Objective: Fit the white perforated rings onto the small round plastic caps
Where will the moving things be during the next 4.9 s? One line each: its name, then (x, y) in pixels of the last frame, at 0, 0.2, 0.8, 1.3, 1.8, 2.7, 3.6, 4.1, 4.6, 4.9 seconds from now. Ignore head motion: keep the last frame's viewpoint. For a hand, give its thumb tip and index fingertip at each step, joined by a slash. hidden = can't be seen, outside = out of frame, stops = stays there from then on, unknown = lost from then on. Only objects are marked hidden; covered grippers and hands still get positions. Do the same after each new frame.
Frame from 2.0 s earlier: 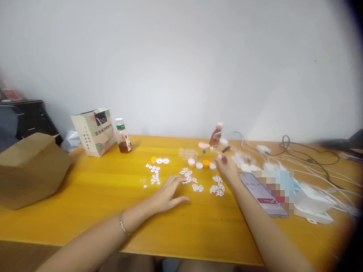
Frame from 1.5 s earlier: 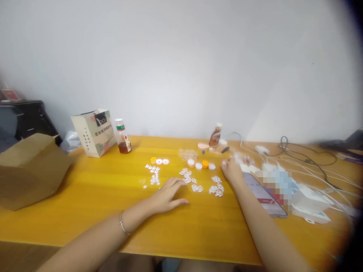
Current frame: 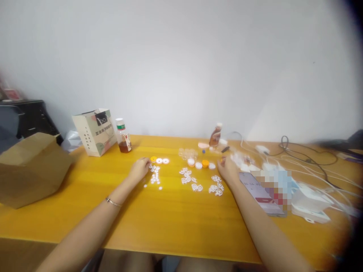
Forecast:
orange round plastic cap: (154, 159) (154, 159) (153, 159) (153, 160) (161, 170) (176, 189) stops
small white plastic gear: (149, 165) (173, 183) (173, 192) (173, 192) (173, 192) hidden hidden hidden hidden hidden
left hand: (149, 164)/(152, 165) (171, 182)/(172, 182) (153, 160)/(152, 154) (155, 161)/(154, 158) (163, 172)/(163, 172) (167, 189)/(172, 186) (139, 177)/(140, 178) (141, 179)/(141, 179) (141, 179)/(139, 181) (141, 178)/(139, 182)
right hand: (219, 161)/(222, 158) (218, 161)/(220, 158) (217, 161)/(218, 159) (215, 161)/(216, 159) (199, 166)/(199, 163) (183, 188)/(180, 187) (179, 176)/(180, 180) (180, 176)/(181, 181) (180, 180)/(181, 184) (179, 185)/(179, 186)

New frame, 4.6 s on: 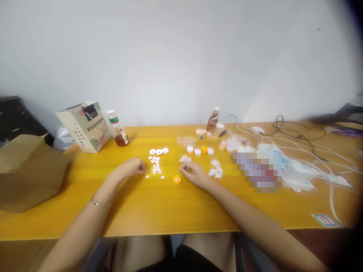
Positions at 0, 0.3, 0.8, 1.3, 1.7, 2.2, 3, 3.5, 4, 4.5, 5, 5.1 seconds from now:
left hand: (142, 171)/(141, 173) (142, 170)/(141, 173) (168, 174)/(168, 174) (175, 179)/(176, 179) stops
right hand: (181, 168)/(182, 172) (181, 173)/(180, 174) (177, 183)/(177, 175) (177, 183)/(178, 175) (177, 182)/(177, 176) (177, 182)/(176, 179) (176, 180)/(173, 179) stops

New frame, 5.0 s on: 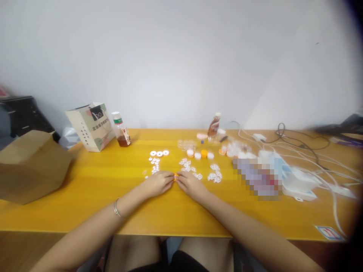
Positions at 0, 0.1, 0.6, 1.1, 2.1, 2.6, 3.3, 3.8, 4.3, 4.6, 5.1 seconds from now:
tiny white plastic ring: hidden hidden hidden (162, 178) (162, 178) (174, 175) (175, 176) (176, 177) (174, 178) (174, 179) hidden
left hand: (173, 182)/(176, 181) (173, 179)/(175, 179) (173, 176)/(175, 177) (163, 168)/(165, 169) (162, 177)/(162, 179) (173, 179)/(174, 179) (160, 166)/(164, 167) (161, 173)/(162, 176) (162, 175)/(161, 177) (167, 174)/(168, 173) (170, 178)/(172, 178)
right hand: (177, 180)/(174, 181) (177, 181)/(174, 181) (176, 179)/(174, 177) (177, 176)/(179, 171) (176, 178)/(178, 171) (176, 180)/(177, 173) (176, 178)/(178, 172) (176, 178)/(178, 172) (176, 179)/(177, 172) (175, 181)/(175, 172) (175, 184)/(174, 175)

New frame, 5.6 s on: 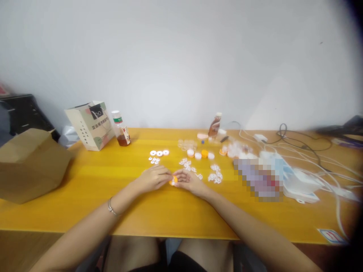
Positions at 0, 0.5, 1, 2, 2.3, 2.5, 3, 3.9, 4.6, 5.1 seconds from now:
orange round plastic cap: (174, 180) (175, 181) (175, 180) (175, 178) (175, 178) (175, 179) (175, 175) (175, 176) (175, 176) (177, 171)
white round plastic cap: (191, 152) (191, 152) (191, 152) (191, 152) (191, 152) (191, 152) (191, 152) (191, 152) (172, 157) (170, 167)
left hand: (169, 180)/(172, 179) (169, 183)/(173, 181) (168, 184)/(175, 178) (169, 181)/(175, 176) (171, 184)/(176, 174) (171, 183)/(177, 175) (172, 180)/(175, 172) (184, 158)/(189, 156) (171, 159)/(170, 159) (169, 169)/(173, 161)
right hand: (175, 185)/(175, 176) (176, 186)/(174, 177) (177, 183)/(176, 176) (177, 183)/(176, 175) (176, 183)/(176, 172) (177, 184)/(176, 172) (177, 181)/(177, 170) (176, 181)/(177, 173) (176, 181)/(176, 172) (178, 176)/(178, 168)

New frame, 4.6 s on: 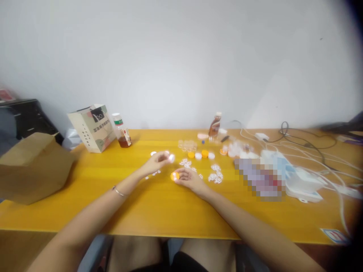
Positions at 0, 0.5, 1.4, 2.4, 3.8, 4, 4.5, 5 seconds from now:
white round plastic cap: (171, 158) (170, 167) (175, 174) (175, 176) (168, 184) (168, 184) hidden hidden
left hand: (171, 160)/(169, 160) (169, 170)/(173, 162) (175, 178)/(178, 170) (174, 179)/(178, 172) (175, 177)/(177, 174) stops
right hand: (176, 181)/(176, 173) (178, 176)/(178, 168) (177, 180)/(176, 172) (175, 181)/(175, 175) (176, 179)/(181, 171) (177, 175)/(181, 171) (178, 174)/(181, 174) (179, 171)/(182, 172)

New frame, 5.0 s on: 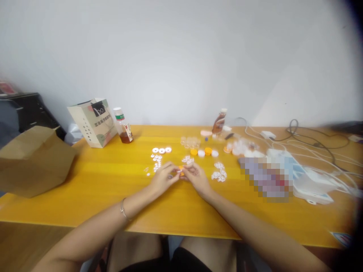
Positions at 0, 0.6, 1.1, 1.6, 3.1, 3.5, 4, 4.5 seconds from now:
white round plastic cap: hidden hidden (169, 177) (172, 166) (176, 172) (176, 175) (173, 177) (176, 178)
pile of white perforated rings: (220, 173) (220, 173) (220, 173) (220, 173) (220, 173) (220, 173) (220, 173) (202, 171)
left hand: (179, 174)/(181, 172) (177, 172)/(181, 168) (172, 180)/(173, 178) (171, 168)/(174, 162) (177, 178)/(181, 170) (178, 181)/(183, 172) (174, 182)/(177, 178) (176, 183)/(179, 179)
right hand: (182, 168)/(185, 169) (181, 172)/(183, 164) (182, 171)/(183, 164) (180, 174)/(180, 165) (179, 177)/(177, 171) (179, 174)/(180, 170) (218, 158)/(229, 155) (197, 164)/(205, 161)

